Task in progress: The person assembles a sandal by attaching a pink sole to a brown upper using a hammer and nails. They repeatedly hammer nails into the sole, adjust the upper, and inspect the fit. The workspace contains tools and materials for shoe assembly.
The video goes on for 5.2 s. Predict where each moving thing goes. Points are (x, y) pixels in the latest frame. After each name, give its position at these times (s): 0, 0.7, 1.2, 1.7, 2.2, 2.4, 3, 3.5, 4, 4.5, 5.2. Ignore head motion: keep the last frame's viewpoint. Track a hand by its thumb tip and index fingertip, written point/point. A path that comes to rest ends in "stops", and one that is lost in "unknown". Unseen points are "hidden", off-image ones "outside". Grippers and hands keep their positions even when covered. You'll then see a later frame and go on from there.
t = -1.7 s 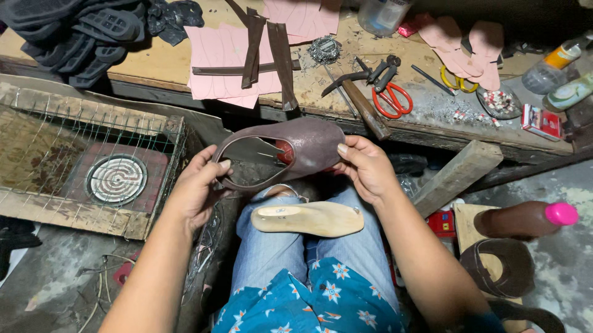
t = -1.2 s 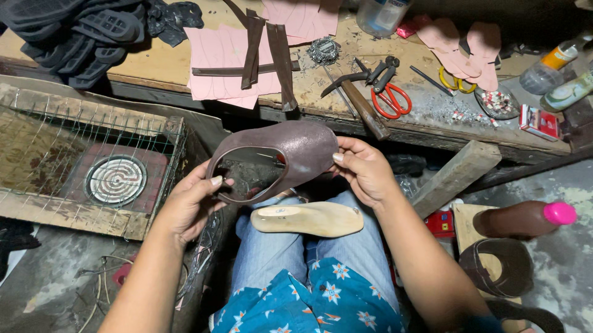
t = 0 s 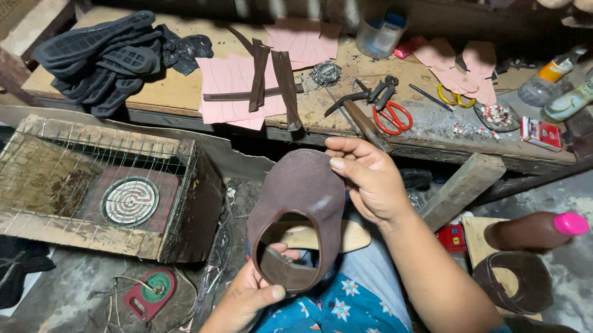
brown leather shoe upper: (296, 205) (300, 207) (254, 194) (261, 196) (260, 200) (253, 198) (255, 203) (281, 206) (200, 222) (73, 269) (107, 210)
shoe last with pink insole: (324, 236) (324, 236) (324, 236) (324, 236) (324, 236) (324, 236) (324, 236) (324, 236) (324, 236) (291, 238) (291, 234)
left hand: (281, 288)/(284, 245) (266, 276)/(277, 246) (183, 207)/(236, 165) (262, 208)/(255, 168) (258, 210)/(252, 170) (256, 215)/(249, 172) (253, 214)/(246, 175) (170, 241)/(227, 215) (136, 262)/(152, 245) (48, 277)/(73, 265) (86, 223)/(106, 217)
right hand: (339, 163)/(331, 144) (341, 167)/(331, 155) (302, 219)/(296, 201) (307, 219)/(293, 209) (307, 224)/(291, 216) (304, 227)/(292, 222) (302, 230)/(291, 226) (331, 211)/(322, 203) (286, 213)/(277, 193) (278, 220)/(273, 209) (275, 218)/(272, 208)

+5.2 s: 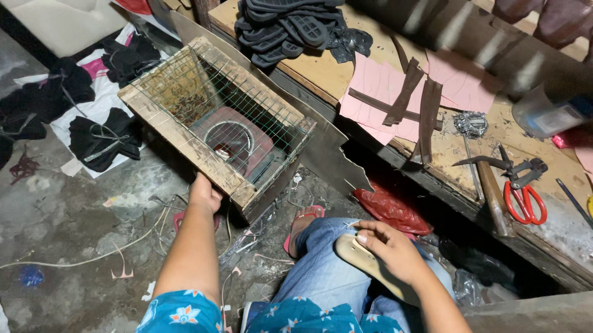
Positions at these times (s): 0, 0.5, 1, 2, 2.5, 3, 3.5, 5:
brown leather shoe upper: (222, 148) (224, 148) (225, 151) (213, 155) (216, 142) (419, 268) (420, 287) (426, 304)
shoe last with pink insole: (372, 265) (372, 265) (372, 266) (371, 269) (372, 273) (372, 273) (372, 273) (405, 290)
left hand: (204, 150)/(218, 153) (205, 150)/(218, 152) (206, 152)/(219, 153) (186, 165)/(200, 165) (208, 210)/(200, 187) (363, 244)/(368, 231) (364, 243)/(360, 227) (383, 259)/(383, 258)
right hand: (362, 239)/(358, 227) (363, 239)/(359, 226) (362, 240)/(357, 229) (363, 242)/(357, 231) (406, 232)/(389, 223) (466, 289)/(460, 275) (464, 314)/(460, 309) (473, 327)/(474, 328)

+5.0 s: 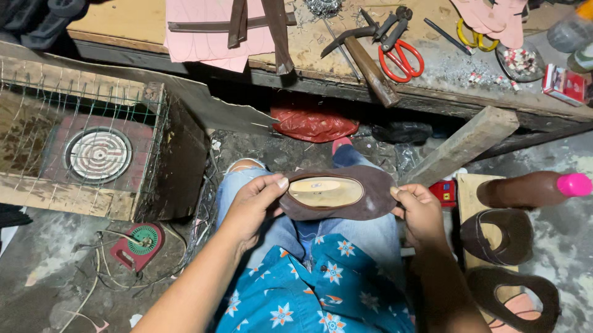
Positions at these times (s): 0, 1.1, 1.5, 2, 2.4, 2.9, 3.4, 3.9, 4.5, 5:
brown leather shoe upper: (347, 196) (349, 198) (333, 202) (301, 207) (298, 206) (246, 179) (244, 187) (244, 196) (248, 189) (251, 192)
shoe last with pink insole: (334, 192) (333, 198) (329, 232) (306, 235) (304, 234) (251, 168) (239, 172) (243, 179) (251, 180) (253, 183)
left hand: (281, 182)/(287, 180) (281, 199)/(286, 193) (311, 232)/(329, 222) (311, 177)/(305, 158) (302, 168)/(298, 162) (211, 112)/(221, 115) (206, 126)/(218, 124) (223, 133)/(236, 137) (209, 140)/(218, 140) (217, 139)/(226, 140)
right hand: (398, 190)/(399, 190) (400, 181)/(398, 180) (357, 143)/(358, 144) (308, 146)/(300, 137) (298, 137)/(294, 136) (304, 188)/(286, 200) (283, 216)/(283, 211) (274, 230)/(275, 225) (287, 207)/(289, 188) (285, 212)/(290, 189)

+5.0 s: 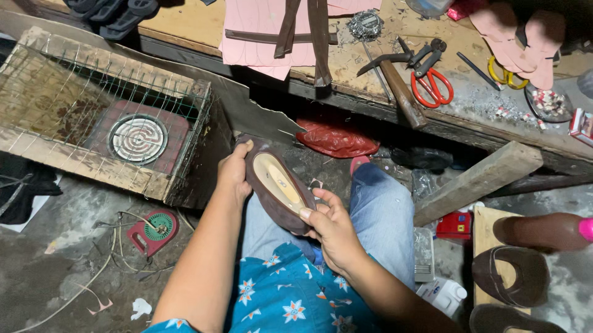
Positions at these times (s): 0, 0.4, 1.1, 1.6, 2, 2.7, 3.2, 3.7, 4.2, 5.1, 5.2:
brown leather shoe upper: (276, 190) (271, 193) (274, 189) (273, 181) (252, 134) (317, 155) (310, 181) (305, 170) (291, 159) (280, 154) (278, 152)
shoe last with pink insole: (277, 183) (267, 181) (274, 182) (274, 177) (278, 165) (321, 161) (316, 172) (312, 165) (291, 159) (282, 155) (279, 153)
left hand: (253, 137)/(260, 139) (262, 131)/(272, 138) (251, 137)/(258, 142) (237, 135)/(243, 138) (255, 125)/(239, 123) (343, 188)/(332, 164) (325, 173)/(317, 134) (315, 157)/(321, 133) (291, 129)/(298, 113) (277, 127)/(276, 112) (273, 123)/(272, 108)
right hand: (307, 212)/(312, 192) (303, 202)/(291, 207) (314, 209)/(313, 197) (306, 216)/(318, 188) (298, 168)/(299, 131) (335, 159)/(348, 123) (334, 141)/(329, 137) (335, 131)/(332, 121) (322, 160)/(320, 153) (399, 83)/(405, 77) (414, 80)/(420, 77)

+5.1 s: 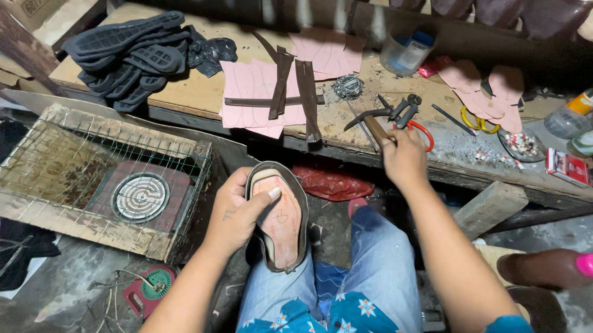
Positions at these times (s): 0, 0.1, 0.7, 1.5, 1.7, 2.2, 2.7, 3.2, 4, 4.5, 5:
brown leather shoe upper: (278, 217) (276, 215) (281, 205) (295, 212) (315, 235) (312, 271) (326, 241) (308, 226) (281, 203) (280, 221) (270, 224)
shoe last with pink insole: (280, 218) (277, 216) (282, 205) (295, 212) (315, 237) (302, 257) (336, 259) (309, 234) (280, 215) (280, 230) (275, 227)
grey-handled pincers: (406, 109) (406, 109) (403, 104) (366, 213) (355, 262) (391, 310) (358, 243) (331, 209) (288, 189) (286, 217) (273, 228)
left hand: (274, 192)/(272, 178) (270, 189)/(269, 174) (276, 179)/(274, 168) (300, 216)/(291, 190) (321, 243)/(317, 216) (352, 300)/(363, 269) (337, 248)/(336, 219) (307, 209)/(310, 186) (264, 178)/(272, 166) (263, 208)/(272, 190) (258, 209)/(269, 199)
right hand: (383, 140)/(388, 134) (397, 136)/(402, 132) (398, 108)/(404, 115) (367, 234)/(344, 204) (365, 293)/(346, 270) outside/(374, 296) (357, 273)/(362, 250) (339, 237)/(345, 220) (291, 210)/(299, 197) (299, 252)/(303, 227) (291, 259)/(294, 236)

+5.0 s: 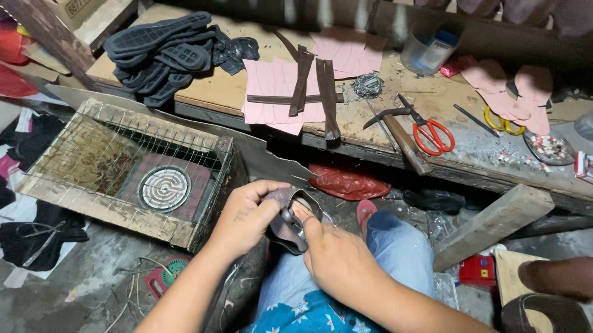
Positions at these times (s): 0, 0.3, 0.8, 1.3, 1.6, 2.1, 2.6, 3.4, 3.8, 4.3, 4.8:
brown leather shoe upper: (291, 215) (295, 207) (307, 203) (310, 195) (343, 224) (348, 271) (350, 273) (289, 216) (289, 201) (303, 209) (324, 244)
shoe last with pink insole: (296, 217) (300, 211) (311, 208) (311, 199) (341, 225) (345, 270) (347, 272) (291, 219) (292, 207) (307, 215) (323, 257)
grey-handled pincers: (292, 220) (311, 231) (434, 137) (437, 135) (437, 135) (437, 135) (437, 135) (437, 135) (436, 128) (431, 157) (359, 284)
wooden-handled hammer: (405, 142) (405, 142) (405, 142) (402, 128) (423, 124) (460, 293) (439, 284) (411, 126) (403, 137) stops
left hand: (281, 199)/(291, 190) (280, 190)/(284, 173) (289, 183)/(295, 161) (314, 202)/(300, 171) (351, 219)/(353, 199) (371, 260)/(367, 256) (374, 263)/(373, 256) (291, 203)/(287, 183) (289, 198)/(281, 177) (308, 213)/(302, 190) (333, 264)/(333, 234)
right hand: (311, 249)/(314, 227) (325, 249)/(326, 229) (429, 150)/(448, 133) (401, 155)/(415, 138) (409, 160)/(431, 146) (430, 299)/(436, 295) (426, 300)/(440, 294) (410, 145)/(419, 134) (427, 130)/(442, 124) (428, 159)/(425, 151) (385, 304)/(351, 278)

